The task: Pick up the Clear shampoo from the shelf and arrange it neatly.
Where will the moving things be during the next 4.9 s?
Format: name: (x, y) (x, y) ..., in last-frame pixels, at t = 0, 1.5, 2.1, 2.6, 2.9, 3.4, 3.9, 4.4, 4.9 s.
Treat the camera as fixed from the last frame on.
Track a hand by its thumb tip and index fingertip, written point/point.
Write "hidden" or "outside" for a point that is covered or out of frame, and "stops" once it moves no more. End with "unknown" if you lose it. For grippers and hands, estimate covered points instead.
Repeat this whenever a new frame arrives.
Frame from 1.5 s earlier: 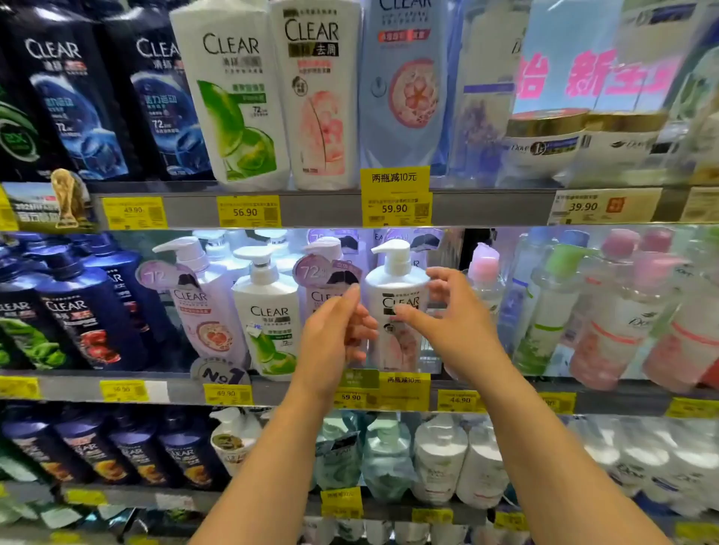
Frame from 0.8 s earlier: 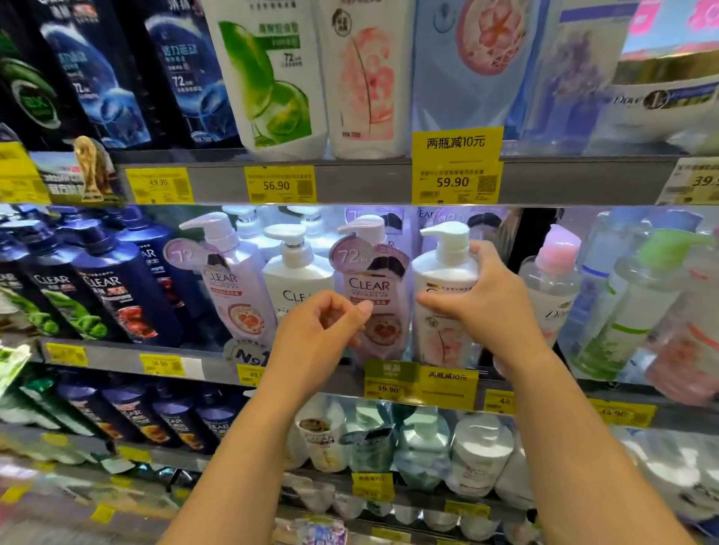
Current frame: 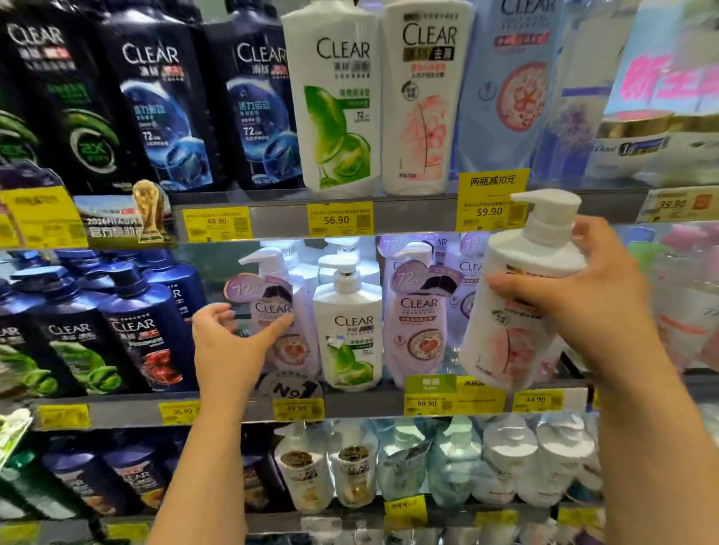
white Clear bottle with pink blossom label: (519, 298) (574, 373) (682, 346) (665, 325) (652, 312) (638, 307) (621, 302) (612, 303) (617, 294)
lilac Clear pump bottle: (283, 320) (443, 348) (526, 307) (509, 312) (512, 313) (490, 314) stops
left hand: (290, 317)/(238, 304) (486, 375)/(433, 299) (564, 331)/(514, 275) (533, 327)/(500, 270) (539, 324)/(505, 276) (511, 317)/(481, 267) (478, 305)/(464, 260) (502, 281)/(467, 231) (507, 285)/(467, 221)
right hand: (492, 281)/(538, 227) (554, 345)/(599, 275) (665, 328)/(666, 263) (650, 313)/(646, 254) (639, 304)/(633, 246) (624, 299)/(618, 241) (604, 294)/(606, 236) (596, 292)/(602, 233) (600, 281)/(606, 216)

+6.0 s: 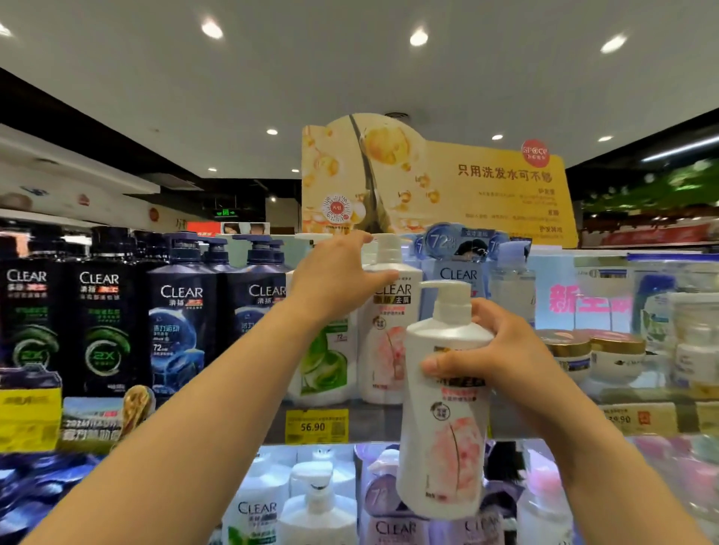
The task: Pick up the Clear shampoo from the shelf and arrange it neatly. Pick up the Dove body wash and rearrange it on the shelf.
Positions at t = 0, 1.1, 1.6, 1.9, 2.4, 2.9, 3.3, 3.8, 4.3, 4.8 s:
white Clear bottle with pink blossom label: (446, 407) (390, 351) (357, 366) (330, 404) (337, 357) (313, 290) (307, 311) (321, 319) (322, 330) (322, 330)
white Clear bottle with green lime label: (324, 343) (302, 322) (167, 441) (191, 533) outside outside outside stops
left hand: (397, 269)/(370, 233) (329, 304)/(306, 266) (182, 452)/(185, 372) (210, 538)/(209, 465) outside/(251, 509) outside/(247, 491) (243, 535)/(244, 491) (245, 529)/(242, 488) (248, 522)/(246, 506) outside
right hand: (430, 374)/(434, 316) (372, 303)/(385, 258) (333, 331)/(356, 280) (306, 367)/(330, 317) (322, 319)/(329, 277) (294, 265)/(312, 227) (283, 292)/(296, 259) (299, 301)/(340, 278) (334, 303)/(368, 281) outside/(591, 531)

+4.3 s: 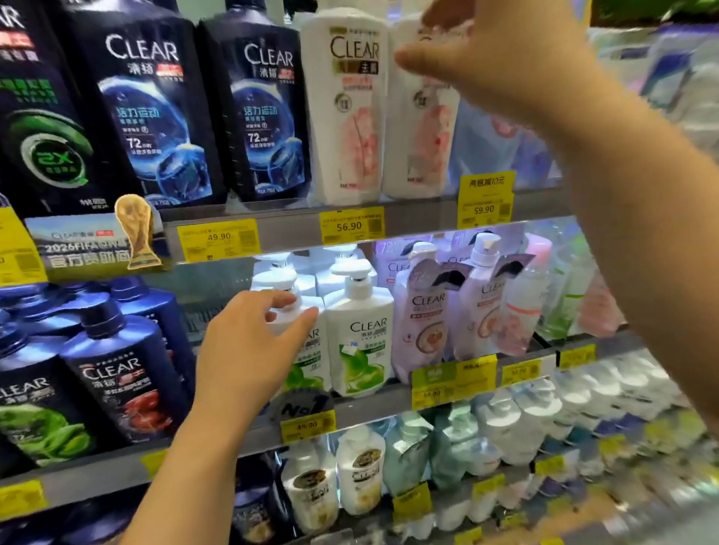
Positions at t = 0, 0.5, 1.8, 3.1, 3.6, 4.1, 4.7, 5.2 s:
pink Dove pump bottle: (525, 298) (525, 298) (524, 295) outside (690, 267) (667, 272) (703, 256) (703, 256)
green Dove pump bottle: hidden (609, 284) (572, 282) outside outside outside outside outside
left hand: (313, 306)/(300, 298) (493, 332)/(478, 325) (551, 302)/(509, 281) outside (702, 279)/(675, 268) (673, 278)/(633, 268) outside outside
right hand: (399, 45)/(428, 22) (614, 273)/(621, 260) (565, 273)/(580, 249) outside outside outside outside outside

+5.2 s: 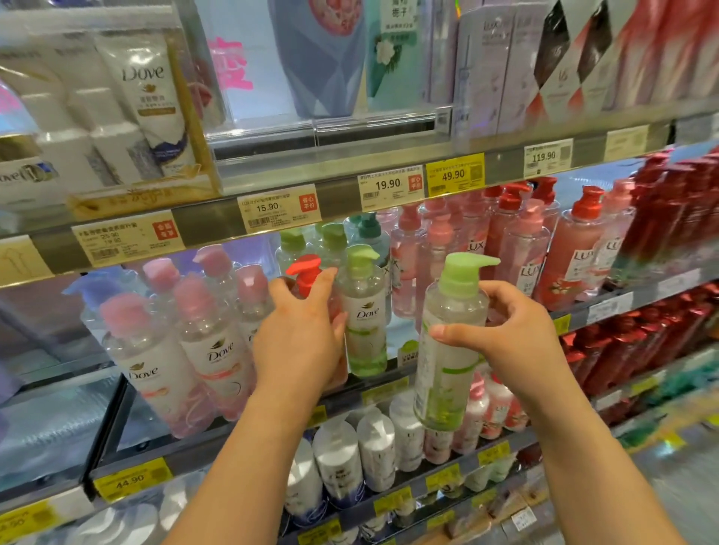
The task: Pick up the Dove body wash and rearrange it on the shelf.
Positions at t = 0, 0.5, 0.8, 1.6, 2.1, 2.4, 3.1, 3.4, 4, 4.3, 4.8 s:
green Dove pump bottle: (452, 343) (399, 327) (350, 331) (317, 323) (323, 316) stops
red Lux pump bottle: (320, 320) (314, 337) (265, 348) (237, 417) (277, 420) (349, 401) (624, 279) (644, 272) (599, 246) (573, 246) (548, 252)
left hand: (343, 314)/(327, 271) (335, 341)/(323, 302) (297, 337)/(272, 284) (287, 407)/(266, 346) (317, 411)/(306, 357) (378, 402)/(376, 346) (645, 276)/(651, 218) (665, 258)/(654, 201) (536, 259)/(506, 261) (541, 256)/(508, 247) (545, 257)/(492, 237)
right hand: (437, 335)/(455, 292) (376, 324)/(394, 270) (321, 330)/(347, 266) (288, 329)/(329, 275) (301, 315)/(333, 276) (359, 309)/(359, 287) (627, 297)/(602, 231) (627, 283)/(608, 225) (601, 248)/(582, 202) (569, 249)/(562, 203) (543, 258)/(551, 200)

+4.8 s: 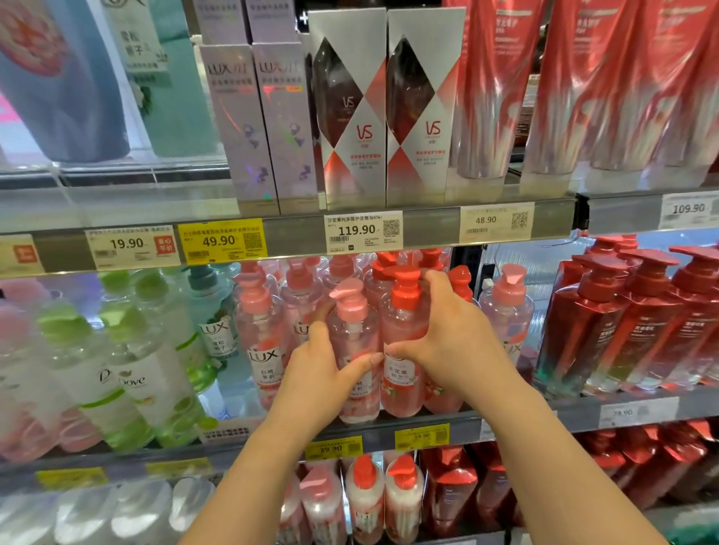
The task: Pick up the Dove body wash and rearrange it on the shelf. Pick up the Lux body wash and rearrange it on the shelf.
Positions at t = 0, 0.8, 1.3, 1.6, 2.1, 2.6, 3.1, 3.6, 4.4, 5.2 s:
pale pink Lux pump bottle: (355, 351) (352, 350) (341, 347) (341, 347) (341, 347) hidden hidden hidden hidden hidden
light blue Clear bottle: (58, 73) (58, 73) (58, 73) (58, 73) (58, 73) (58, 73) (22, 15) outside outside outside
left hand: (379, 352)/(333, 311) (371, 369)/(327, 321) (246, 374)/(241, 356) (123, 380)/(126, 367) outside (1, 11)/outside (3, 2)/outside outside outside outside
right hand: (383, 351)/(413, 278) (380, 328)/(424, 260) (265, 337)/(271, 324) (143, 350)/(146, 338) outside outside (51, 30)/outside outside outside outside

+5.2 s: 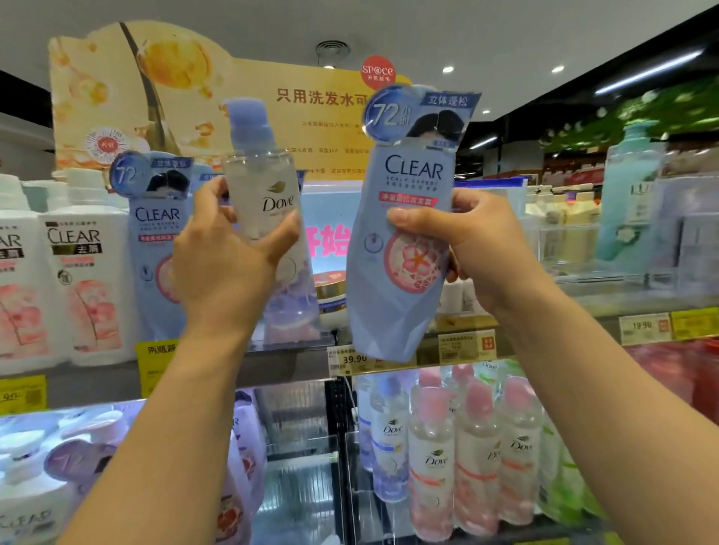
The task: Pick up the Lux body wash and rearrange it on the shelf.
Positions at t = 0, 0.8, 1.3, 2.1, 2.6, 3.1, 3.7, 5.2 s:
light blue Clear bottle: (401, 238) (464, 295) (379, 242) (256, 260) stops
lavender Dove pump bottle: (273, 225) (376, 455) (391, 472) (386, 464) (386, 464) hidden hidden hidden
white Dove jar with gold lid: hidden hidden hidden (405, 208) (405, 208) (405, 208) (401, 198) (395, 236)
left hand: (297, 207)/(234, 184) (397, 460)/(360, 426) (415, 484)/(386, 447) (352, 488)/(343, 471) (359, 338)/(357, 328) (382, 264)/(370, 248) (385, 251)/(373, 238) (468, 252)/(453, 243)
right hand: (392, 210)/(402, 203) (461, 279)/(459, 253) (368, 217)/(374, 208) (237, 238)/(256, 240) (307, 191)/(320, 192) (390, 182)/(397, 173) (371, 189)/(385, 185) (473, 204)/(486, 198)

